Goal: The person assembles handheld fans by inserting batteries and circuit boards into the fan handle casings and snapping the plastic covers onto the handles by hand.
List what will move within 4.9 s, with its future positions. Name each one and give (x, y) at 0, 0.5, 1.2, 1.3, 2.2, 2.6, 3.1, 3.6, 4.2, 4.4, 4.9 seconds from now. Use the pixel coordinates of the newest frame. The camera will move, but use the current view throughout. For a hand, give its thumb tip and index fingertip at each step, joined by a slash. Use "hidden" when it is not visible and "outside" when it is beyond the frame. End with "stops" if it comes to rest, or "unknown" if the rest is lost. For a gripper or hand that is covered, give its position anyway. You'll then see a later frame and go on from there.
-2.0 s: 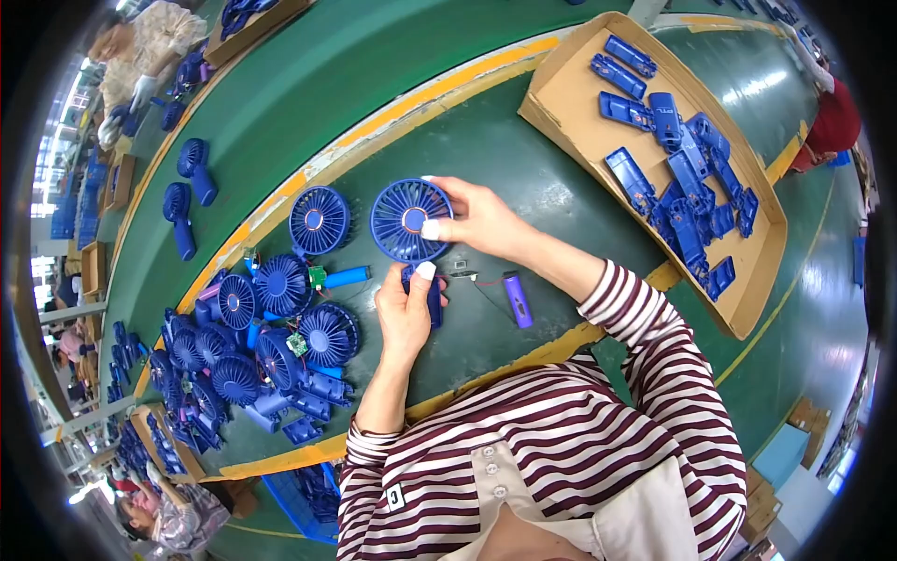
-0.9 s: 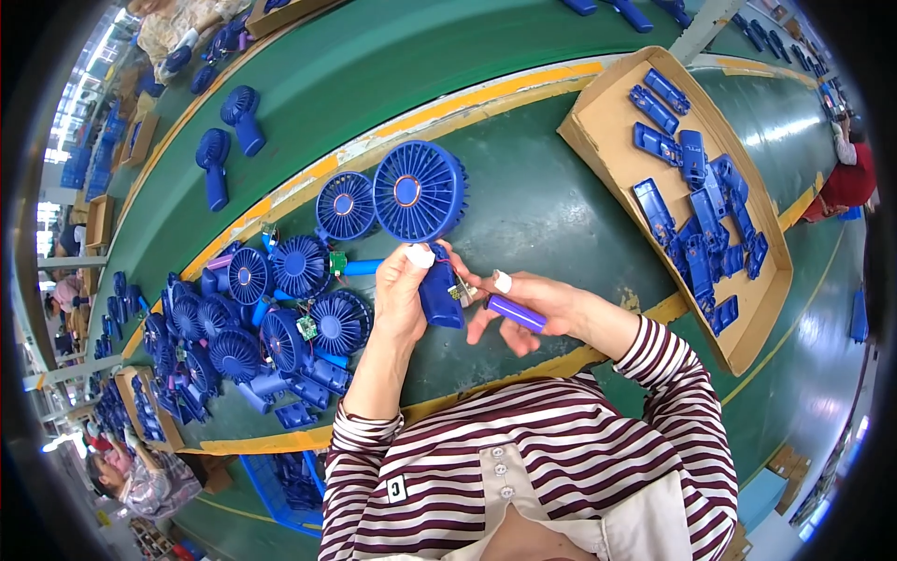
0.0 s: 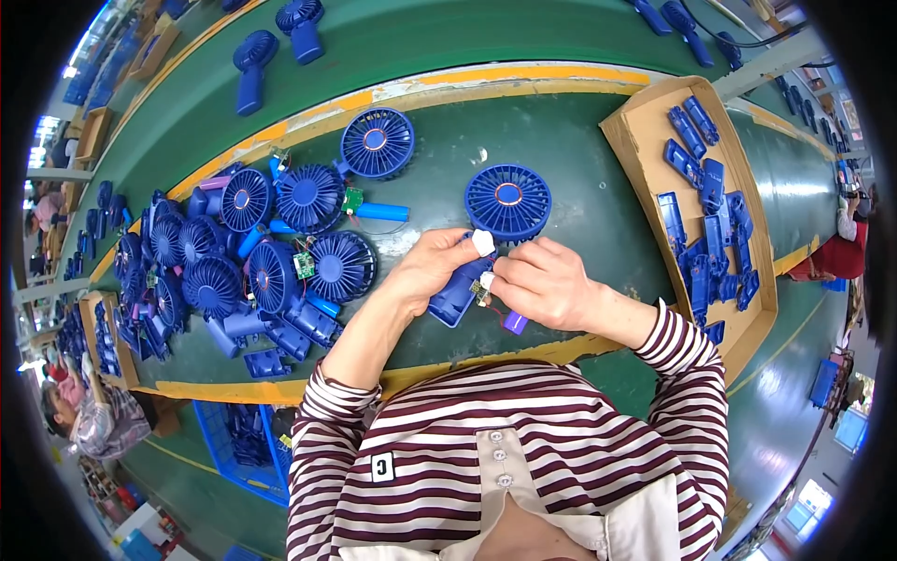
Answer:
blue round fan head: (507, 202) (515, 209) (483, 187) (484, 187) (513, 204) (481, 177) (476, 174) (476, 174) (475, 182) stops
blue fan handle casing: (457, 292) (466, 292) (483, 284) (485, 284) (475, 296) (488, 273) (493, 265) (493, 264) (492, 278) (489, 279) (490, 285)
purple cylindrical battery: (514, 321) (535, 318) (517, 296) (520, 303) (539, 300) (523, 244) (526, 230) (525, 231) (505, 273) (496, 277) (494, 279)
small green circuit board: (482, 292) (499, 299) (486, 267) (488, 270) (496, 281) (487, 229) (491, 217) (490, 218) (487, 248) (484, 243) (482, 252)
left hand: (485, 235)/(493, 246) (485, 250)/(497, 253) (481, 236)/(495, 234) (482, 236)/(496, 233) (492, 251)/(506, 254) (461, 218)/(482, 219) (460, 212)/(488, 214) (464, 210)/(494, 212) (463, 230)/(487, 231) (460, 235)/(482, 234) (477, 253)/(487, 245)
right hand: (506, 294)/(498, 277) (529, 296)/(518, 287) (515, 275)/(508, 262) (513, 277)/(509, 266) (524, 286)/(519, 277) (515, 236)/(510, 219) (517, 230)/(513, 216) (519, 231)/(513, 218) (514, 255)/(510, 238) (508, 260)/(505, 241) (507, 262)/(508, 252)

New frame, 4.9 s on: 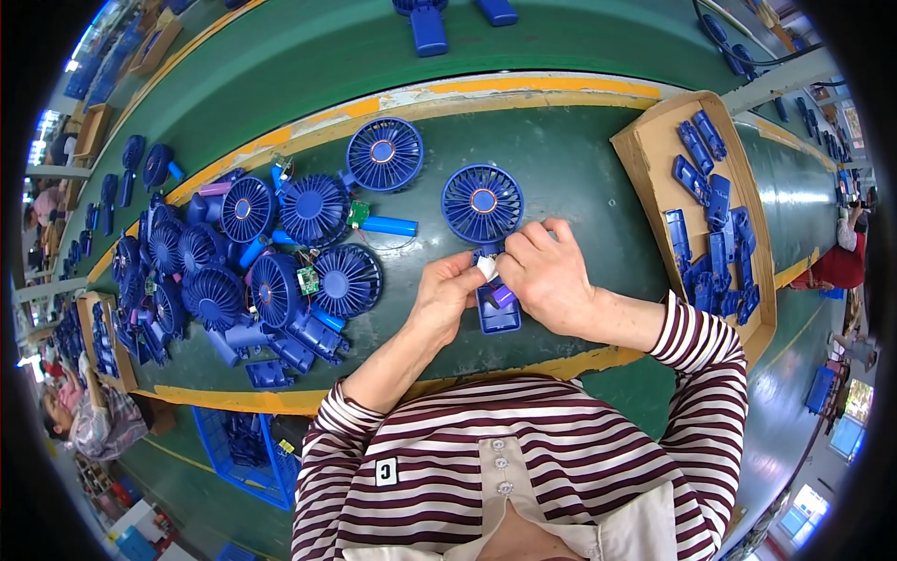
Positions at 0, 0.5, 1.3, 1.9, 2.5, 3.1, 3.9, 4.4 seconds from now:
blue round fan head: (482, 202) (480, 204) (472, 199) (468, 195) (475, 195) (451, 198) (443, 204) (476, 210)
blue fan handle casing: (498, 302) (495, 301) (493, 293) (488, 285) (488, 288) (493, 286) (489, 285) (483, 302)
purple cylindrical battery: (502, 296) (500, 287) (505, 267) (500, 282) (492, 296) (491, 289) (490, 290) (487, 314)
small green circuit board: (491, 269) hidden hidden (488, 251) (493, 249) (484, 249) hidden hidden
left hand: (486, 269)/(496, 261) (483, 263)/(494, 259) (484, 257)/(492, 250) (479, 254)/(490, 246) (488, 252)/(496, 248) (482, 255)/(489, 247) (476, 260)/(480, 243) (487, 268)/(493, 257)
right hand: (516, 280)/(517, 270) (512, 272)/(517, 269) (512, 270)/(513, 255) (511, 326)/(503, 297) (500, 323)/(494, 289) (491, 323)/(516, 262) (516, 302)/(540, 228) (509, 316)/(492, 292)

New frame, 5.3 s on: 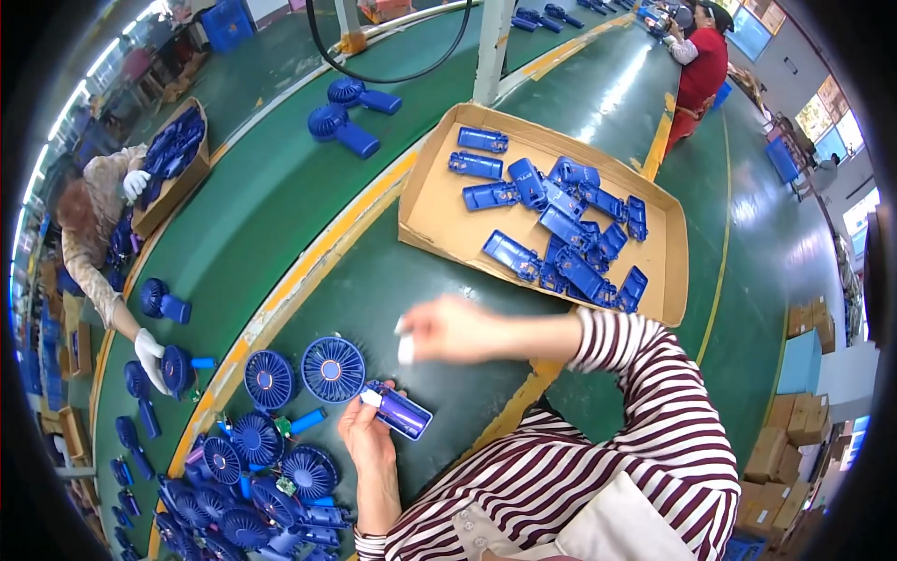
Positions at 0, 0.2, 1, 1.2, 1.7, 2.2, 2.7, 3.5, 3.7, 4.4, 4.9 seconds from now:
blue round fan head: (334, 369) (331, 374) (308, 395) (309, 397) (300, 403) (287, 411) (284, 407) (307, 389) (311, 386) (318, 385) (307, 392)
blue fan handle casing: (399, 411) (394, 418) (368, 428) (373, 433) (349, 429) (335, 440) (333, 436) (366, 423) (367, 418) (371, 411) (362, 421)
blue plastic handle cover: (475, 165) (472, 165) (388, 350) (387, 389) (389, 431) (372, 419) (369, 419) (382, 415) (381, 413) (382, 406) (373, 412)
left hand: (372, 398)/(376, 384) (371, 405)/(373, 389) (377, 402)/(380, 387) (383, 402)/(382, 386) (365, 397)/(384, 388) (354, 399)/(374, 387) (374, 396)/(385, 388) (370, 395)/(381, 386) (371, 398)/(379, 387) (378, 406)/(382, 384) (398, 407)/(383, 379)
right hand: (409, 357)/(403, 331) (481, 177)/(480, 167) (406, 356)/(384, 312) (409, 397)/(384, 361) (421, 438)/(398, 398) (405, 422)/(383, 386) (403, 423)/(382, 387) (409, 424)/(428, 423) (405, 428)/(423, 430) (398, 433)/(405, 407) (400, 425)/(405, 407)

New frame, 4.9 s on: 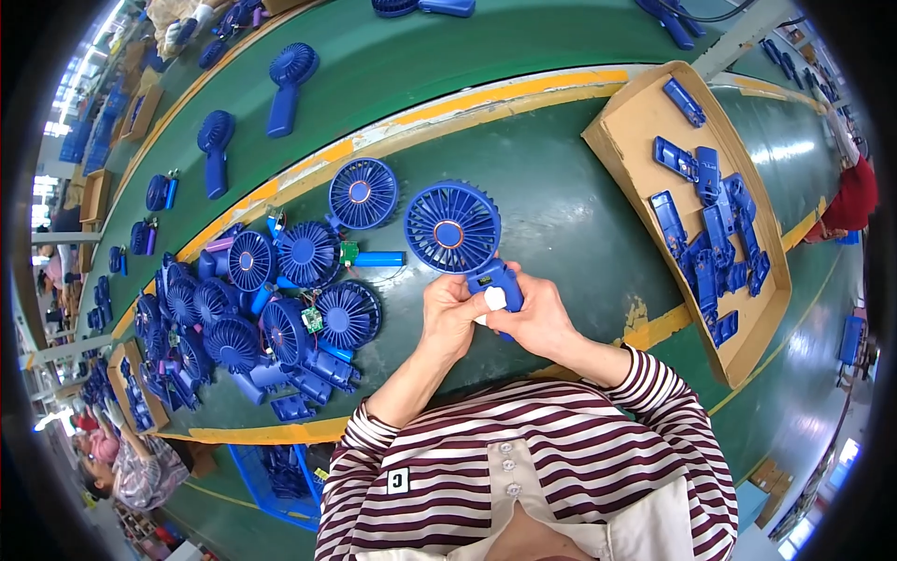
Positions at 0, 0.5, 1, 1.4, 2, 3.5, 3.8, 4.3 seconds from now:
blue round fan head: (451, 227) (423, 132) (389, 16) (341, 28) stops
blue fan handle casing: (496, 296) (488, 188) (423, 36) (391, 49) stops
blue plastic handle cover: (502, 290) (490, 184) (422, 35) (390, 48) stops
blue round fan head: (157, 194) (157, 194) (157, 194) (157, 194) (157, 194) (157, 194) (228, 154) (148, 173)
small green circuit board: hidden (176, 166) (176, 166) (176, 166) (176, 166) (176, 166) (176, 166) (215, 204)
left hand: (501, 295)/(496, 256) (465, 262)/(463, 230) (429, 354)/(433, 324) (167, 226)/(169, 224) (144, 225)/(149, 230) (190, 311)/(186, 293) (237, 414)/(232, 407) (252, 385)/(231, 388)
right hand: (483, 314)/(494, 297) (471, 213)/(484, 191) (446, 56)/(457, 24) (456, 135)/(454, 94) (252, 152)/(231, 145) (241, 131)/(253, 120) (237, 149)/(247, 104) (202, 122)/(219, 57)

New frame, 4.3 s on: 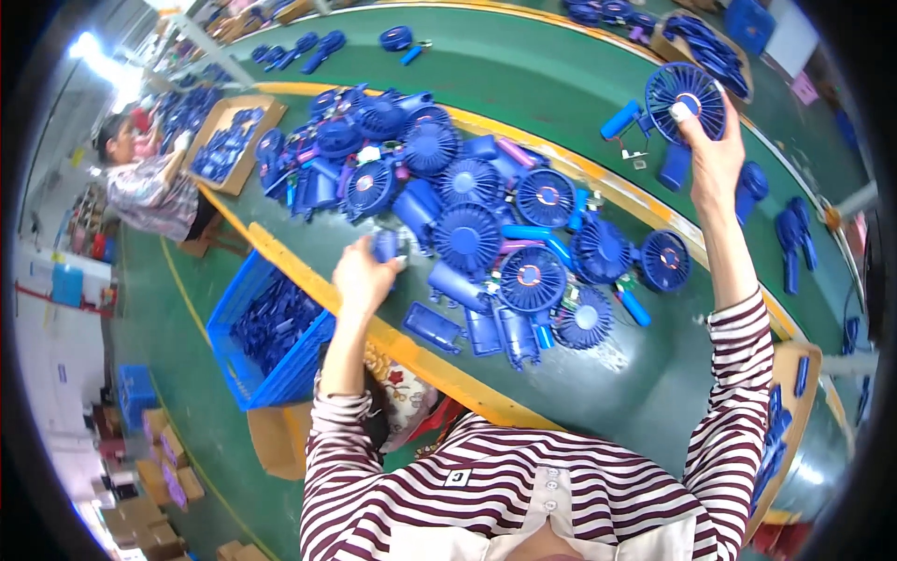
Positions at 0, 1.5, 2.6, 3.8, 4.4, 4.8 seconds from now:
blue round fan head: (685, 104) (749, 407) (690, 325) (707, 347) (698, 384) (700, 360)
blue fan handle casing: (385, 248) (619, 402) (653, 382) (653, 394) (629, 413) (641, 411)
light blue cylindrical battery: (619, 121) (703, 449) (648, 413) (682, 440) (663, 459) (671, 444)
small green circuit board: (635, 157) (716, 445) (664, 392) (672, 404) (666, 430) (678, 410)
left hand: (397, 262)/(368, 242) (624, 398)/(634, 389) (672, 357)/(663, 365) (681, 365)/(672, 377) (658, 395)/(656, 401) (661, 385)/(667, 387)
right hand: (677, 108)/(706, 89) (734, 391)/(736, 372) (650, 411)/(647, 413) (672, 419)/(684, 408) (659, 440)/(664, 431) (663, 424)/(673, 415)

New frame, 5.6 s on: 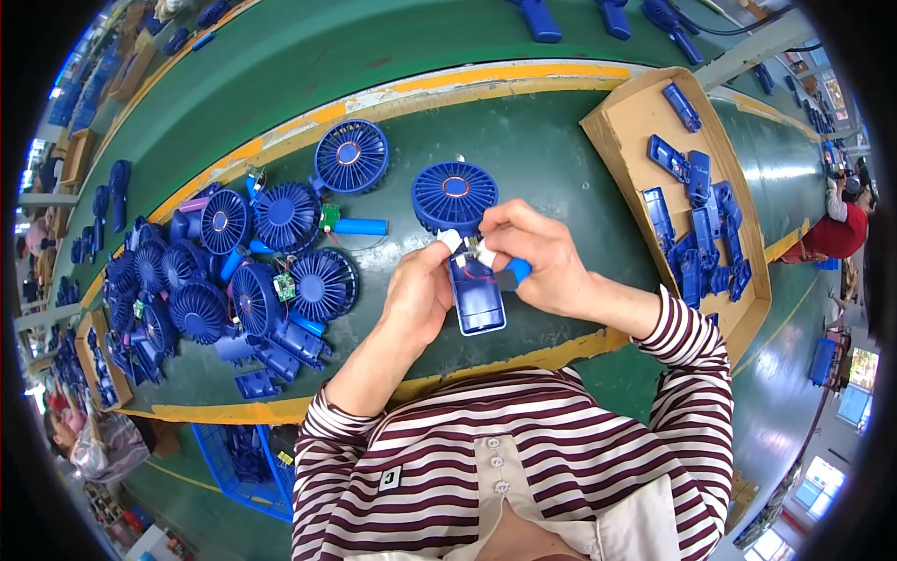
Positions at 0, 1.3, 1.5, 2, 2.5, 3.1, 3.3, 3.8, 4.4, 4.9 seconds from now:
blue round fan head: (455, 198) (460, 206) (458, 211) (455, 213) (457, 213) (438, 202) (436, 198) (440, 198) (433, 203) (416, 203)
light blue cylindrical battery: (514, 273) (496, 305) (487, 312) (485, 309) (486, 300) (496, 262) (494, 287) (471, 282) (472, 290) (473, 281)
small green circuit board: (469, 248) (474, 268) (472, 272) hidden hidden hidden hidden hidden (466, 250) hidden
left hand: (447, 238)/(474, 238) (448, 255)/(469, 253) (457, 268)/(473, 263) (466, 275)/(475, 268) (462, 270)/(474, 264) (457, 261)/(465, 249) (457, 254)/(467, 247) (457, 256)/(466, 249) (461, 256)/(468, 248) (452, 250)/(456, 238)
right hand: (505, 253)/(492, 245) (506, 280)/(493, 268) (500, 292)/(489, 274) (497, 294)/(492, 277) (495, 283)/(497, 274) (504, 286)/(487, 245) (513, 318)/(501, 278) (479, 330)/(470, 299) (474, 327)/(502, 268) (463, 310)/(500, 234)

